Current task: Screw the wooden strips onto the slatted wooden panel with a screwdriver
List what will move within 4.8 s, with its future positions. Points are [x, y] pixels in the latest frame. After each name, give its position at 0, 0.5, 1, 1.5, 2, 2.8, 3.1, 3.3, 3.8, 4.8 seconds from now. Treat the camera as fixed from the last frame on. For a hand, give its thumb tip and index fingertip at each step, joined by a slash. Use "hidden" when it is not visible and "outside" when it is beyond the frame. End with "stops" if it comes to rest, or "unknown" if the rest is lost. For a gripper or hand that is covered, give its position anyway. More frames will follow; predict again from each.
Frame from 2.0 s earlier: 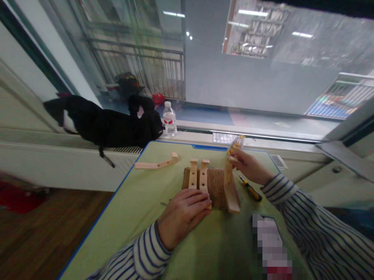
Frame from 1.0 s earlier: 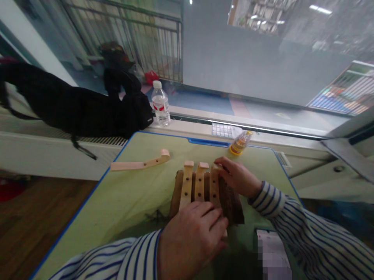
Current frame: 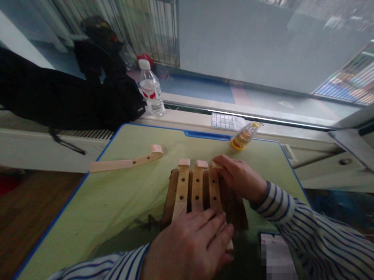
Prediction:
small dark screw: hidden hidden hidden hidden hidden [116, 271] hidden hidden hidden [173, 274]
left hand: [228, 255]/[232, 232] [229, 257]/[232, 230] [230, 256]/[231, 229] [199, 248]/[202, 208] [129, 250]/[132, 214] outside/[108, 278] [121, 271]/[121, 272] [126, 270]/[125, 272] outside outside/[170, 275]
right hand: [218, 168]/[213, 166] [219, 170]/[214, 165] [218, 172]/[214, 163] [234, 181]/[231, 163] [253, 234]/[244, 218] outside outside/[167, 272] [177, 277]/[168, 263] outside/[165, 270] outside/[172, 273]

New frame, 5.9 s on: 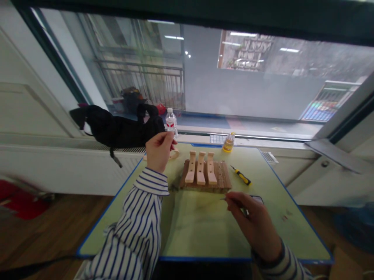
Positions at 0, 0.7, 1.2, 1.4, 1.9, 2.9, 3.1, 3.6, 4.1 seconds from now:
small dark screw: [223, 199] [226, 156] [214, 152] [212, 153] [211, 156] [208, 155] [208, 154] [207, 155] [206, 156]
left hand: [173, 133]/[176, 135] [203, 162]/[204, 164] [203, 147]/[203, 147] [205, 150]/[210, 147] [206, 152]/[211, 150] [207, 153]/[212, 151] stops
right hand: [229, 203]/[225, 199] [229, 158]/[229, 157] [219, 156]/[217, 154] [217, 158]/[215, 156] [217, 159]/[214, 158] [215, 160]/[211, 159] [214, 160]/[210, 159] [213, 162]/[208, 161] [212, 163]/[207, 163]

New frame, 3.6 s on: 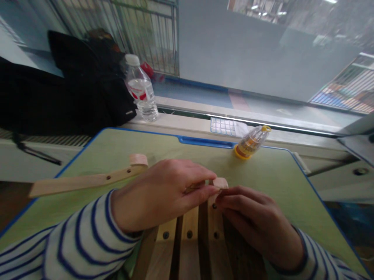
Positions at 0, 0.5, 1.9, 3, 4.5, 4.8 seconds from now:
yellow and black screwdriver: [259, 199] [259, 199] [259, 199] [259, 199] [266, 209] [266, 209]
left hand: [215, 190]/[220, 183] [217, 190]/[220, 185] [217, 191]/[221, 183] [212, 269]/[227, 253] [191, 227]/[223, 223] [191, 224]/[221, 223]
right hand: [227, 211]/[215, 209] [225, 212]/[212, 213] [224, 214]/[211, 208] [305, 229]/[289, 212] [283, 238]/[279, 222] [280, 237]/[286, 239]

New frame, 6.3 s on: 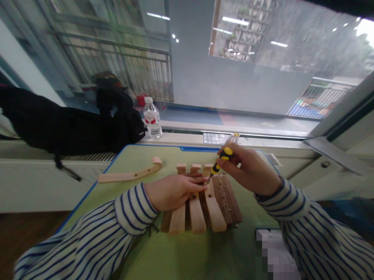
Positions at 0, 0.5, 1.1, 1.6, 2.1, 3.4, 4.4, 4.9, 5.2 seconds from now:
yellow and black screwdriver: [219, 163] [217, 164] [215, 165] [215, 165] stops
right hand: [218, 162]/[220, 160] [216, 164]/[218, 160] [214, 164]/[215, 161] [214, 165]/[214, 161] [213, 165]/[214, 161] [215, 166]/[209, 149] [214, 169]/[208, 147] [213, 166]/[210, 146] [213, 166]/[211, 146]

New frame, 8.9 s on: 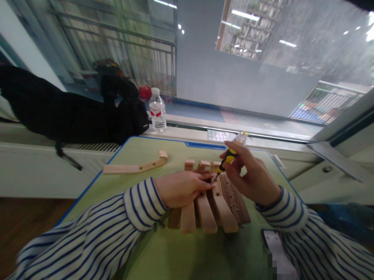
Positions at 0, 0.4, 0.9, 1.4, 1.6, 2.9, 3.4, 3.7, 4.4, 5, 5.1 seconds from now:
right hand: [227, 169]/[225, 144] [225, 167]/[224, 145] [226, 169]/[223, 143] [225, 167]/[222, 148] [224, 168]/[224, 148] [226, 167]/[231, 148] [230, 172]/[227, 148] [228, 170]/[227, 148] [225, 173]/[228, 151] [225, 170]/[229, 148] [224, 169]/[230, 146]

